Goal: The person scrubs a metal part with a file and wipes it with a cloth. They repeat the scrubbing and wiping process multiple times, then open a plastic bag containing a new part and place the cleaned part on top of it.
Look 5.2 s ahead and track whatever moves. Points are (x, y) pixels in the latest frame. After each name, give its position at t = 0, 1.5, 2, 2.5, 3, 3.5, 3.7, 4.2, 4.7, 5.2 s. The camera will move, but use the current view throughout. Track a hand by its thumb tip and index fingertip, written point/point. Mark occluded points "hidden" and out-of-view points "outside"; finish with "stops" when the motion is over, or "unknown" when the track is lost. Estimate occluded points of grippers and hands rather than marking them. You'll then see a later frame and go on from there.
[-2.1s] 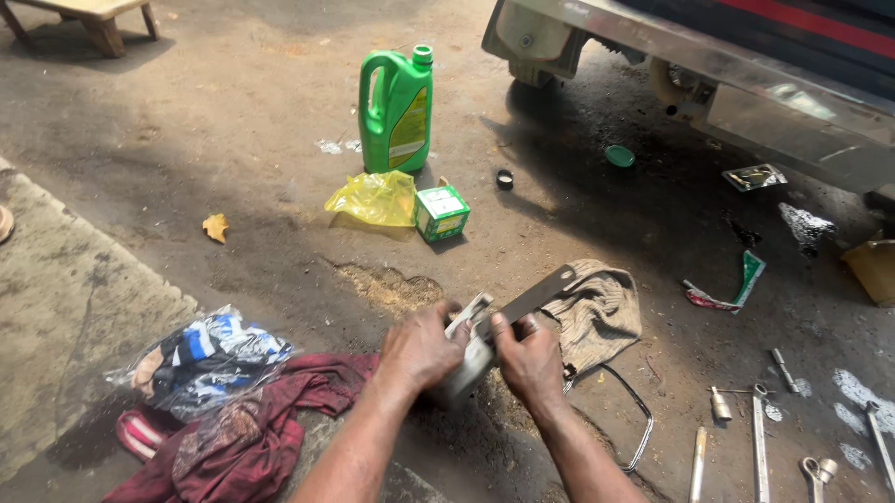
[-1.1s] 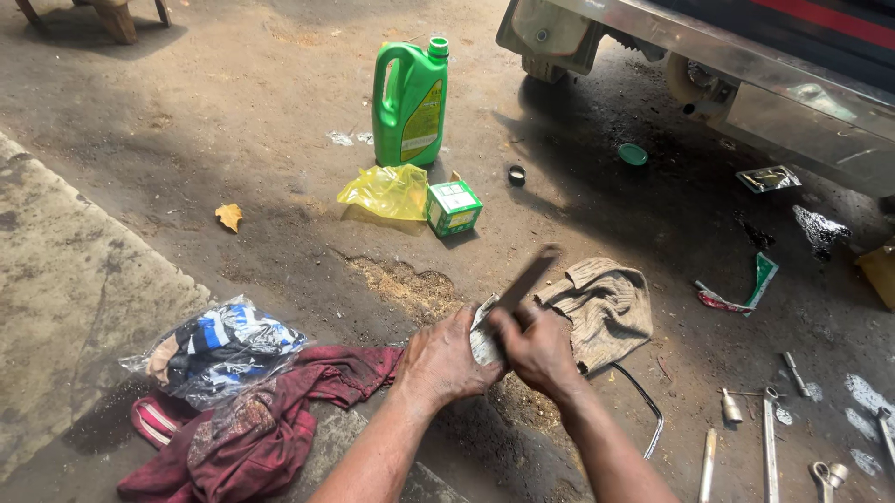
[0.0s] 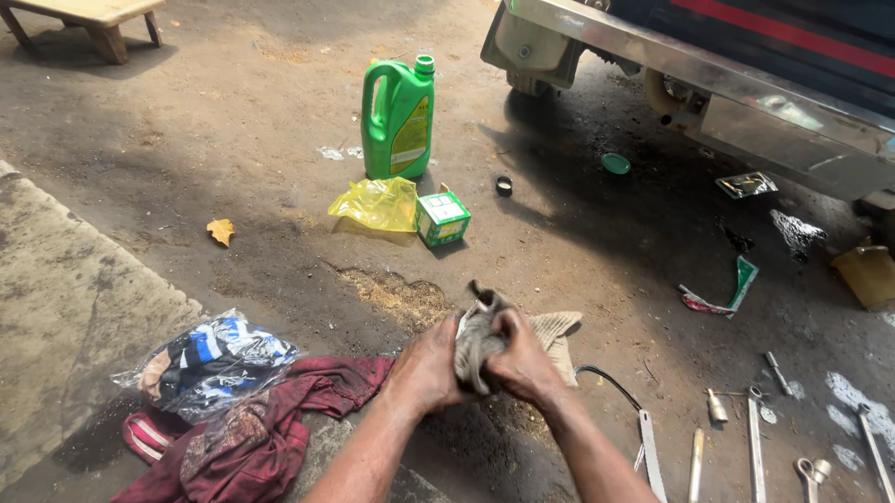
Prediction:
grey metal housing part: (463, 340) (477, 349) (476, 349) (480, 358) (467, 356) (476, 348) stops
flat metal file blade: (652, 456) (652, 456) (652, 456) (652, 456) (652, 456) (652, 456) (656, 476) (637, 452) (507, 310) (524, 302)
beige knitted rag: (492, 340) (541, 333) (525, 382) (517, 373) (505, 324) (557, 326) (531, 330) stops
left hand: (486, 403)/(460, 311) (483, 389)/(459, 338) (487, 392)/(456, 333) (484, 402)/(466, 338) (486, 396)/(468, 338) (487, 391)/(449, 319) (488, 392)/(449, 318) (485, 391)/(448, 325) (487, 390)/(451, 321) (489, 388)/(454, 316)
right hand: (474, 352)/(491, 319) (538, 321)/(532, 321) (524, 349)/(536, 335) (498, 323)/(505, 317) (471, 349)/(504, 314) (597, 358)/(637, 330) (619, 450)/(640, 421) (626, 426)/(637, 408) (494, 326)/(498, 317) (506, 321)/(512, 322)

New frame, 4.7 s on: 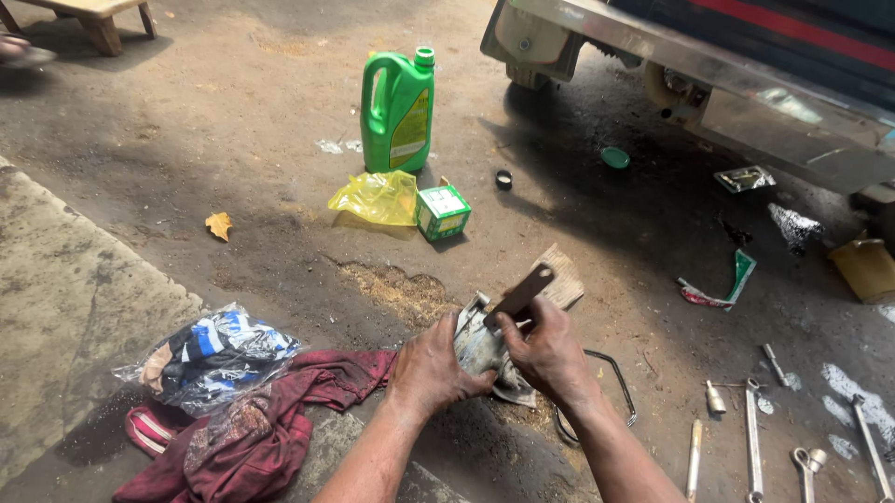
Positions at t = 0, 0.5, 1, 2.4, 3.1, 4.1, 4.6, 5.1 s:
flat metal file blade: (519, 296) (533, 289) (535, 287) (534, 293) (524, 290) (514, 286) (499, 296) (503, 289)
left hand: (492, 380)/(456, 312) (494, 378)/(459, 306) (497, 379)/(461, 319) (492, 374)/(457, 317) (494, 380)/(460, 320) (490, 377)/(463, 322) (487, 367)/(464, 321) (483, 363)/(461, 325)
right hand: (499, 316)/(503, 308) (511, 312)/(517, 313) (507, 311)/(521, 306) (505, 319)/(514, 323) (505, 313)/(506, 315) (490, 316)/(497, 316) (482, 321)/(485, 321) (483, 311)/(485, 312)

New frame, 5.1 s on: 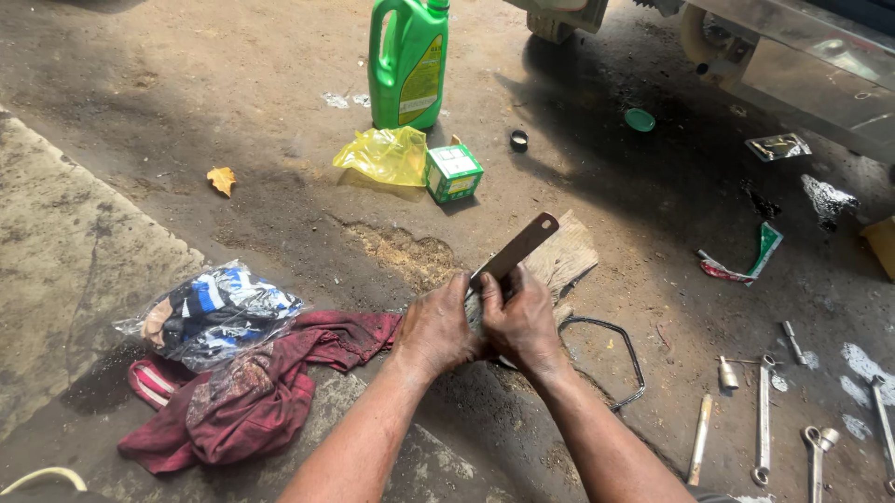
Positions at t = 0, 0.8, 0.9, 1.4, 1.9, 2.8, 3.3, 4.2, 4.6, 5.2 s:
grey metal housing part: (474, 306) (477, 307) (481, 306) (481, 301) (492, 302) (492, 301) (494, 310) (478, 282) (490, 303) (493, 305)
flat metal file blade: (515, 251) (497, 260) (519, 245) (520, 244) (640, 302) stops
beige knitted rag: (557, 265) (557, 265) (557, 265) (557, 265) (551, 279) (557, 304) (529, 304) (487, 315) (544, 386) (505, 370)
left hand: (490, 329)/(468, 290) (496, 348)/(472, 293) (498, 348)/(468, 292) (500, 349)/(467, 285) (501, 342)/(466, 275) (500, 351)/(467, 261) (492, 371)/(480, 268) (467, 264)/(496, 275) (483, 355)/(475, 269) (494, 354)/(474, 262)
right hand: (492, 275)/(494, 277) (493, 277)/(495, 280) (489, 273)/(494, 280) (495, 275)/(497, 279) (524, 321)/(535, 306) (577, 282)/(600, 271) (523, 289)/(533, 288) (494, 289)/(510, 275) (535, 356)/(537, 354) (510, 322)/(510, 319)

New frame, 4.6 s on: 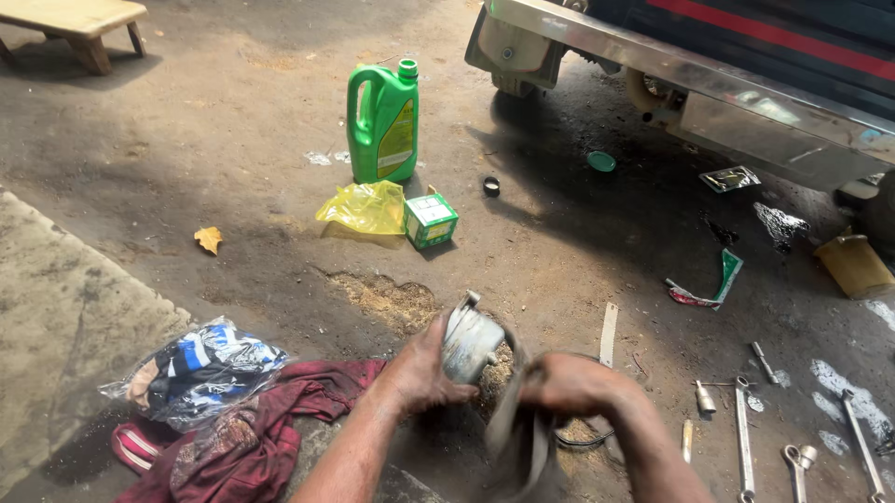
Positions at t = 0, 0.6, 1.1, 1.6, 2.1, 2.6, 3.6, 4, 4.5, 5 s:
flat metal file blade: (608, 335) (608, 335) (613, 328) (610, 329) hidden hidden (523, 324) (499, 326) stops
beige knitted rag: (519, 419) (489, 409) (510, 404) (510, 404) (516, 428) stops
right hand: (516, 393)/(518, 391) (493, 361)/(494, 358) (607, 336)/(621, 349) (635, 284)/(628, 285) (529, 396)/(528, 394) (547, 329)/(567, 329) (529, 336)/(522, 313) (500, 338)/(493, 314) stops

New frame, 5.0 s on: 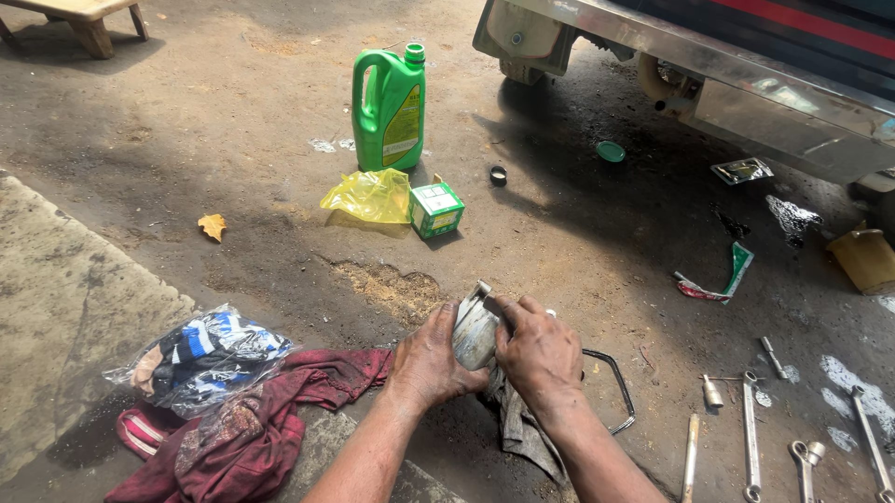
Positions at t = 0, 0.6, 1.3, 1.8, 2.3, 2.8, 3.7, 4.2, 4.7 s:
flat metal file blade: (499, 310) (496, 309) (529, 303) (525, 282) (527, 283) (524, 307) (522, 320) (554, 314) (552, 262)
right hand: (496, 328)/(489, 307) (494, 330)/(491, 309) (487, 312)/(480, 290) (486, 311)/(468, 297) (485, 311)/(469, 300) (479, 307)/(482, 300) (475, 314)/(481, 311) (562, 293)/(549, 272) (530, 286)/(519, 292)

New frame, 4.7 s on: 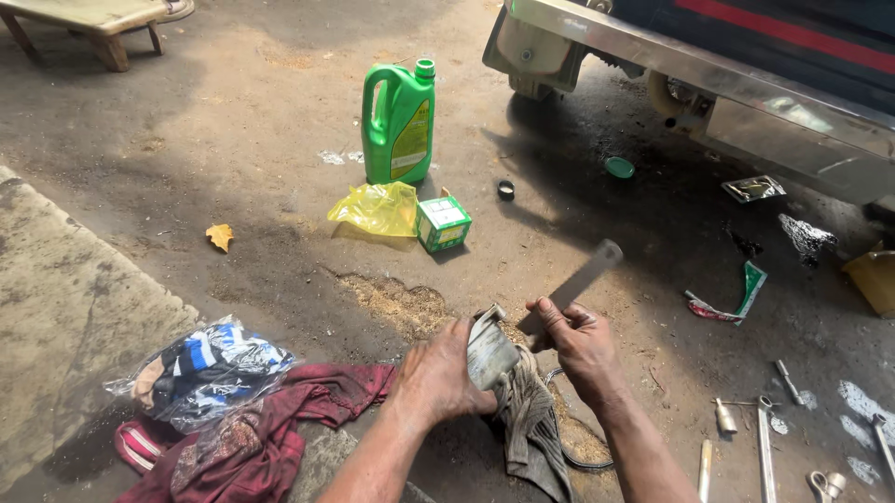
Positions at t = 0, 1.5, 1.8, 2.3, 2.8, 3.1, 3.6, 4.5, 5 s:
grey metal housing part: (489, 351) (473, 351) (466, 353) (465, 356) (461, 353) (469, 348) (473, 346) (464, 352) (478, 355)
flat metal file blade: (571, 288) (574, 379) stops
beige knitted rag: (531, 423) (525, 384) (498, 358) (489, 367) (483, 335) (484, 330) (511, 372) (495, 363) (537, 342)
left hand: (486, 405)/(467, 322) (474, 399)/(453, 316) (479, 398)/(453, 313) (477, 396)/(463, 326) (475, 360)/(466, 322) (477, 390)/(461, 311) (480, 394)/(457, 310) stops
right hand: (543, 307)/(532, 313) (542, 321)/(548, 326) (494, 307)/(490, 295) (492, 325)/(483, 307) (486, 360)/(487, 327) (499, 346)/(492, 317) (506, 351)/(507, 319) (499, 362)/(497, 325) (547, 333)/(530, 337)

